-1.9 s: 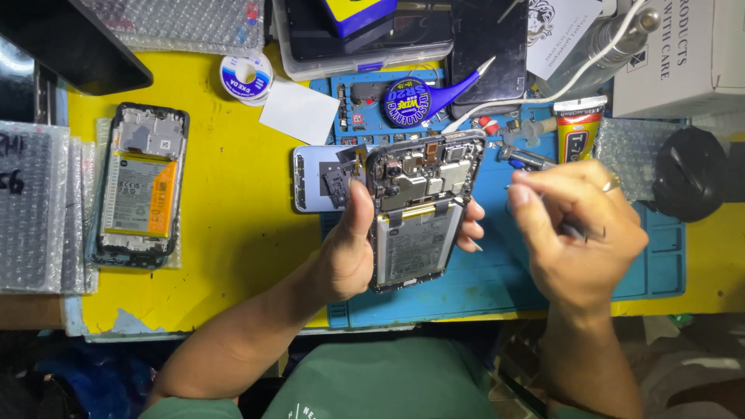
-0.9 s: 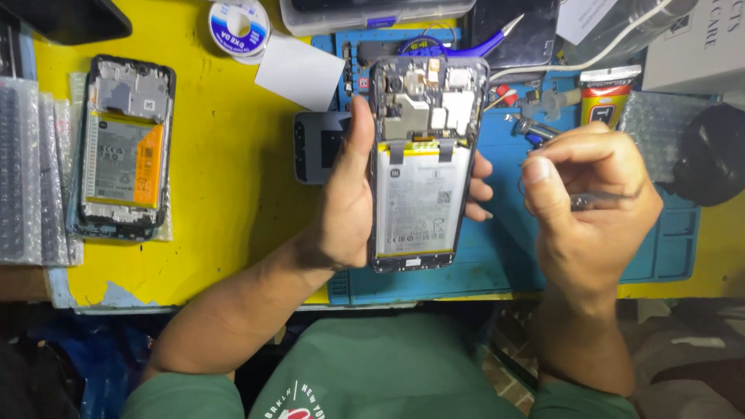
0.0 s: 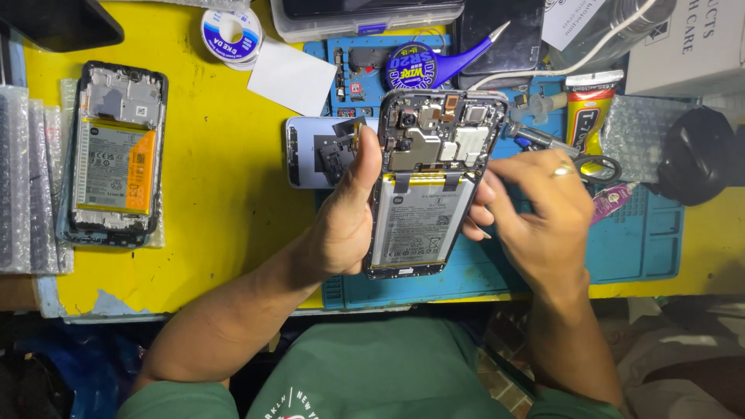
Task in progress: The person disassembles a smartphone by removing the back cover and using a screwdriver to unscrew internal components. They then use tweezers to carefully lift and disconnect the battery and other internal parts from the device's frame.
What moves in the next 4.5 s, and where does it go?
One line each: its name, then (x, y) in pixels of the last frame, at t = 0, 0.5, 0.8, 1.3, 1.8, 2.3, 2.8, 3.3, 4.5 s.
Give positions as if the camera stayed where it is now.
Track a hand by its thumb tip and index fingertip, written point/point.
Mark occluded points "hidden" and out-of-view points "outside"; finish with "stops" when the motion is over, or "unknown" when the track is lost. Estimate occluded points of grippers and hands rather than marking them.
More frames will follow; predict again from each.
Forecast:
opened smartphone with gray battery: (430, 186) (410, 169) (361, 159) (367, 153) (338, 134) (316, 199) (347, 141) (422, 165) (418, 188)
curved metal tweezers: (496, 177) (498, 181) (483, 196) stops
desk lamp with ribbed metal head: hidden hidden hidden hidden outside (430, 186) (575, 133) outside hidden
left hand: (363, 140)/(474, 172) (343, 117)/(454, 136) (290, 83)/(413, 127) (285, 111)/(399, 117) (233, 99)/(352, 84) (231, 104)/(335, 52) (234, 110)/(406, 109) (354, 192)/(465, 154) (420, 194)/(452, 194)
right hand: (489, 172)/(488, 175) (483, 189)/(496, 173) (421, 254)/(446, 214) (433, 207)/(436, 170) outside (492, 311)/(569, 287) (629, 242)/(662, 189) outside (512, 191)/(515, 184)

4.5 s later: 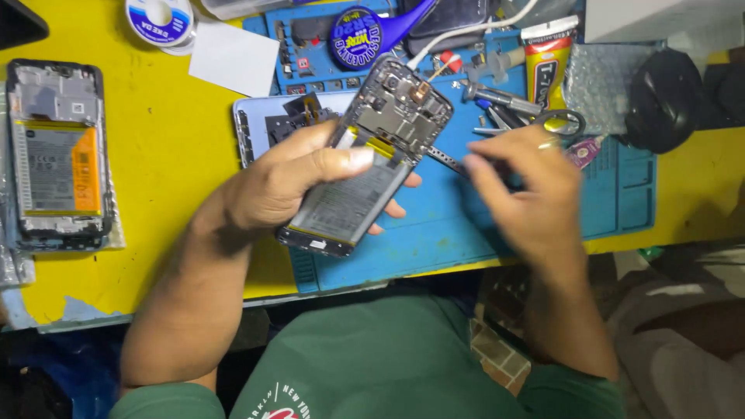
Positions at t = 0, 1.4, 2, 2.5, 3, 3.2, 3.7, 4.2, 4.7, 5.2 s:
opened smartphone with gray battery: (368, 157) (354, 241) (353, 239) (353, 239) (353, 240) (351, 241) (355, 240) (350, 238) (354, 235) (371, 233)
curved metal tweezers: (449, 162) (390, 237) (390, 233) (390, 233) (390, 227) (390, 222) (407, 266) (404, 266) (401, 263) (385, 257)
left hand: (365, 162)/(407, 162) (357, 249)/(349, 212) (350, 241)/(341, 220) (352, 239)/(342, 221) (353, 238)/(342, 220) (346, 216)/(336, 228) (352, 205)/(347, 234) (348, 217)/(340, 236) (356, 233)/(342, 255) (377, 256)/(372, 243)
right hand: (472, 154)/(474, 146) (402, 238)/(387, 231) (396, 235)/(385, 227) (389, 236)/(383, 225) (392, 227)/(381, 215) (394, 227)/(384, 213) (403, 265)/(401, 250) (402, 265)/(395, 252) (397, 262)/(391, 251) (397, 264)/(400, 242)

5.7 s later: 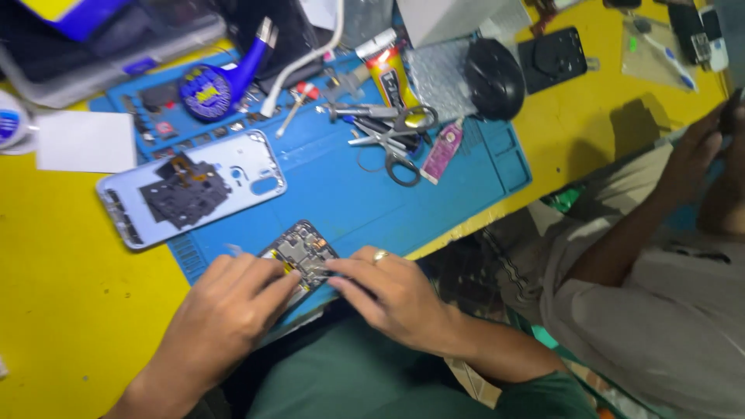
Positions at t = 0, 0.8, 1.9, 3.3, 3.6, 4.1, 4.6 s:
opened smartphone with gray battery: (283, 270) (238, 300) (267, 286) (268, 283) (266, 283) (276, 294) (279, 317)
curved metal tweezers: (327, 275) (342, 199) stops
left hand: (296, 293)/(295, 278) (280, 326)/(275, 323) (270, 336)/(237, 272) (280, 324)/(243, 254) (273, 326)/(244, 258) (282, 357)/(240, 257) (245, 277)/(320, 275)
right hand: (333, 279)/(327, 259) (263, 309)/(233, 288) (458, 265)/(465, 271) (292, 298)/(298, 261) (273, 280)/(291, 241) (305, 269)/(290, 227) (289, 320)/(280, 269)

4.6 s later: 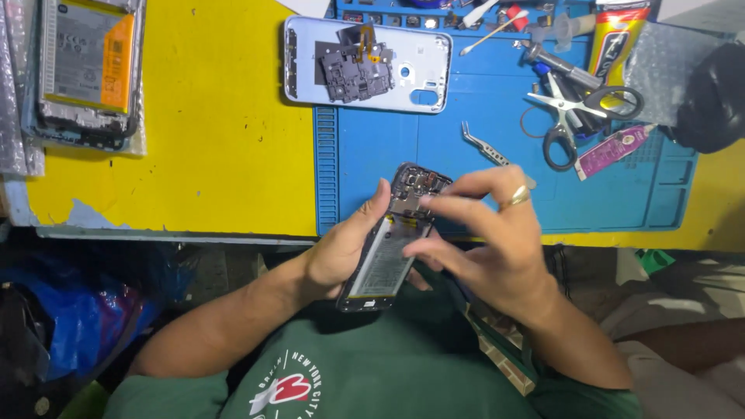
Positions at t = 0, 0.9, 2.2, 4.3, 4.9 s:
opened smartphone with gray battery: (392, 239) (399, 244) (399, 242) (373, 253) (387, 248)
white stretchy battery adhesive strip: hidden hidden (516, 165) hidden (413, 229)
left hand: (382, 184)/(445, 219) (386, 201)/(432, 253) (392, 198)/(437, 251) (355, 211)/(416, 257) (375, 202)/(422, 255)
right hand: (409, 247)/(430, 193) (411, 205)/(411, 207) (632, 74)/(642, 84) (634, 211)/(601, 188) (429, 242)/(423, 228)

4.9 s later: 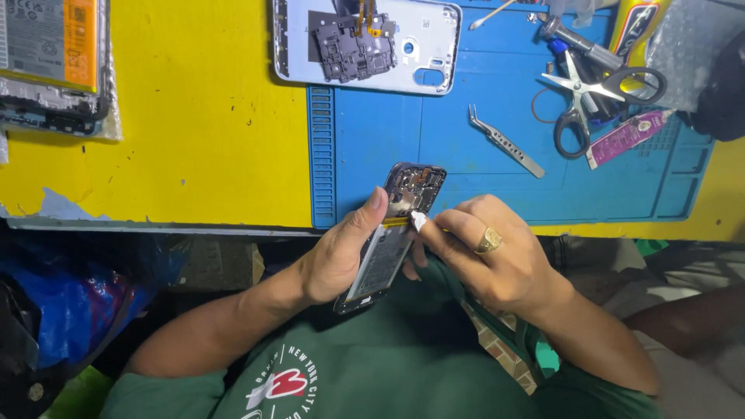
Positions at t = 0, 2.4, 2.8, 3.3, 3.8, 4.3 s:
opened smartphone with gray battery: (389, 239) hidden (438, 187) (426, 198) (432, 211) (443, 207)
white stretchy battery adhesive strip: (418, 219) (564, 266) hidden hidden hidden hidden
right hand: (434, 233)/(428, 218) (543, 267)/(565, 276) (566, 248)/(551, 247) (524, 263)/(524, 268) (486, 209)/(487, 193) (466, 204)/(471, 184)

